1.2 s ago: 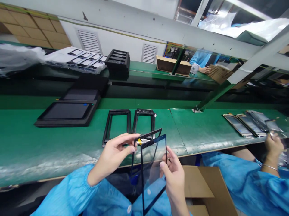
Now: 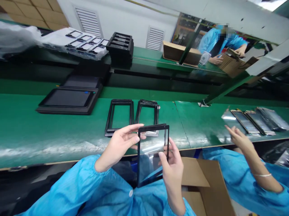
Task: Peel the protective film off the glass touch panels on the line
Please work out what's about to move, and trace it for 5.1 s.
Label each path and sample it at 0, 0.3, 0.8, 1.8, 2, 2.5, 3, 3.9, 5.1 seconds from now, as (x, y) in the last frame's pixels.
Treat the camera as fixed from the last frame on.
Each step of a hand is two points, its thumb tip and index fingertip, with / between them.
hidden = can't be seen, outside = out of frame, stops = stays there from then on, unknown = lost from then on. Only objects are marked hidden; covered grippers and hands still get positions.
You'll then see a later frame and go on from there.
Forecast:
glass touch panel with black border: (153, 155) (150, 163) (153, 167) (145, 156) (145, 160) (145, 166) (142, 165) (144, 159) (91, 73)
black plastic bezel frame: (151, 154) (150, 163) (153, 167) (145, 156) (145, 160) (145, 166) (142, 165) (144, 159) (91, 73)
left hand: (142, 136)/(143, 125) (142, 143)/(143, 133) (145, 154)/(151, 140) (132, 140)/(129, 131) (136, 141)/(139, 129) (146, 149)/(152, 146) (145, 145)/(148, 143) (136, 141)/(137, 134) (74, 61)/(72, 59)
right hand: (161, 151)/(168, 139) (173, 144)/(174, 134) (164, 146)/(161, 144) (179, 148)/(173, 144) (174, 151)/(172, 148) (166, 153)/(164, 148) (174, 144)/(164, 148) (182, 146)/(172, 140) (169, 131)/(168, 129)

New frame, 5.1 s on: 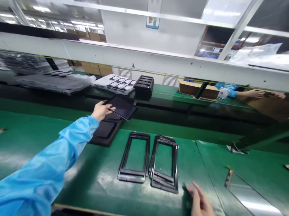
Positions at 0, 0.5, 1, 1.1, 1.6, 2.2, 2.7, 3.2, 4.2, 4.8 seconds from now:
glass touch panel with black border: (253, 198) (253, 198) (243, 201) (229, 206) outside outside outside outside outside outside
black plastic bezel frame: (135, 155) (135, 155) (135, 155) (132, 157) (142, 193) outside outside outside outside outside
left hand: (114, 101)/(112, 100) (124, 94)/(124, 94) (137, 128)/(136, 126) (136, 131)/(135, 129) (141, 164)/(144, 148) (154, 194)/(157, 174) (157, 201)/(159, 179) (157, 197)/(159, 175) (158, 211)/(160, 191) (156, 201)/(151, 181)

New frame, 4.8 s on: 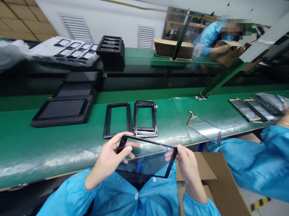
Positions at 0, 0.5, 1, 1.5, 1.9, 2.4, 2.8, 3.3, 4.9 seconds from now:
glass touch panel with black border: (145, 157) (146, 159) (144, 166) (144, 165) (146, 171) (149, 172) (149, 157) (149, 154) (59, 109)
black plastic bezel frame: (145, 157) (146, 159) (144, 166) (144, 165) (146, 171) (149, 172) (149, 157) (149, 154) (59, 109)
glass touch panel with black border: (204, 128) (204, 128) (204, 128) (204, 128) (204, 128) (204, 128) (204, 128) (204, 128) (199, 154)
black plastic bezel frame: (118, 120) (118, 120) (118, 120) (118, 120) (118, 120) (118, 120) (118, 120) (118, 120) (109, 124)
left hand: (133, 144)/(130, 135) (131, 146)/(126, 136) (140, 148)/(145, 147) (145, 146)/(152, 140) (141, 146)/(145, 137) (144, 160)/(152, 143) (131, 143)/(130, 132) (132, 144)/(131, 125) (105, 105)/(103, 105)
right hand: (178, 144)/(170, 151) (180, 145)/(171, 150) (168, 152)/(166, 149) (168, 146)/(159, 141) (169, 144)/(159, 150) (161, 149)/(156, 149) (174, 146)/(171, 141) (174, 145)/(173, 141) (199, 153)/(204, 146)

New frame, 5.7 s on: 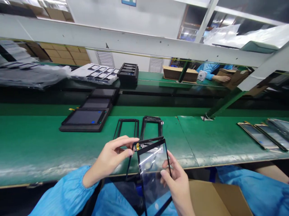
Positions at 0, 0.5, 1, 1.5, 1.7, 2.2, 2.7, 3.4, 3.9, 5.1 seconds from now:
glass touch panel with black border: (155, 178) (153, 174) (152, 170) (152, 175) (154, 177) (151, 172) (154, 166) (148, 171) (148, 175) (155, 163)
black plastic bezel frame: (144, 161) (151, 172) (152, 171) (152, 179) (152, 182) (149, 176) (151, 170) (148, 176) (148, 178) (155, 166)
left hand: (134, 150)/(139, 141) (140, 153)/(142, 142) (141, 151)/(142, 140) (144, 160)/(145, 150) (143, 163)/(144, 153) (144, 160)/(147, 148) (136, 154)/(132, 146) (145, 160)/(150, 160) (147, 158)/(151, 153) (143, 155)/(148, 142)
right hand: (162, 167)/(167, 152) (162, 168)/(170, 152) (160, 166)/(169, 151) (172, 157)/(171, 147) (172, 156)/(169, 156) (168, 159)/(161, 161) (179, 158)/(173, 166) (175, 165)/(172, 163) (174, 158)/(165, 162) (175, 160)/(173, 159)

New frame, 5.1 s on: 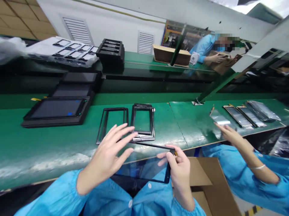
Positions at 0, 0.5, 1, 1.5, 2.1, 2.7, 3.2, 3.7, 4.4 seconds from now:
glass touch panel with black border: (144, 162) (136, 132) (66, 90) (68, 90) (71, 91) stops
black plastic bezel frame: (144, 162) (136, 132) (66, 90) (68, 90) (71, 91) stops
glass touch panel with black border: hidden (199, 129) (199, 129) (191, 138) (184, 145) (151, 171) (145, 168) (145, 166) (143, 167)
black plastic bezel frame: (112, 125) (112, 125) (112, 125) (112, 125) (108, 125) (142, 158) (145, 162) (147, 163) (146, 165)
left hand: (132, 148)/(137, 133) (113, 141)/(108, 119) (68, 92)/(72, 88) (89, 100)/(88, 97) (104, 107)/(104, 104) (129, 145)/(133, 133) (133, 148)/(135, 135) stops
right hand: (167, 149)/(165, 147) (163, 138)/(163, 133) (167, 139)/(169, 134) unknown

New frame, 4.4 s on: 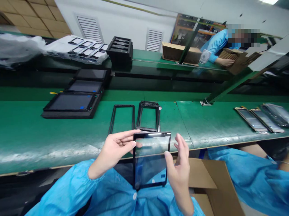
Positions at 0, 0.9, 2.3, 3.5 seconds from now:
glass touch panel with black border: (151, 160) (152, 168) (148, 163) (157, 161)
black plastic bezel frame: (151, 160) (150, 167) (146, 163) (153, 161)
left hand: (138, 142)/(140, 131) (141, 156)/(150, 140) (146, 151)/(153, 148) (143, 146)/(143, 138)
right hand: (167, 150)/(173, 136) (161, 149)/(154, 149) (166, 153)/(163, 147) (182, 144)/(173, 139)

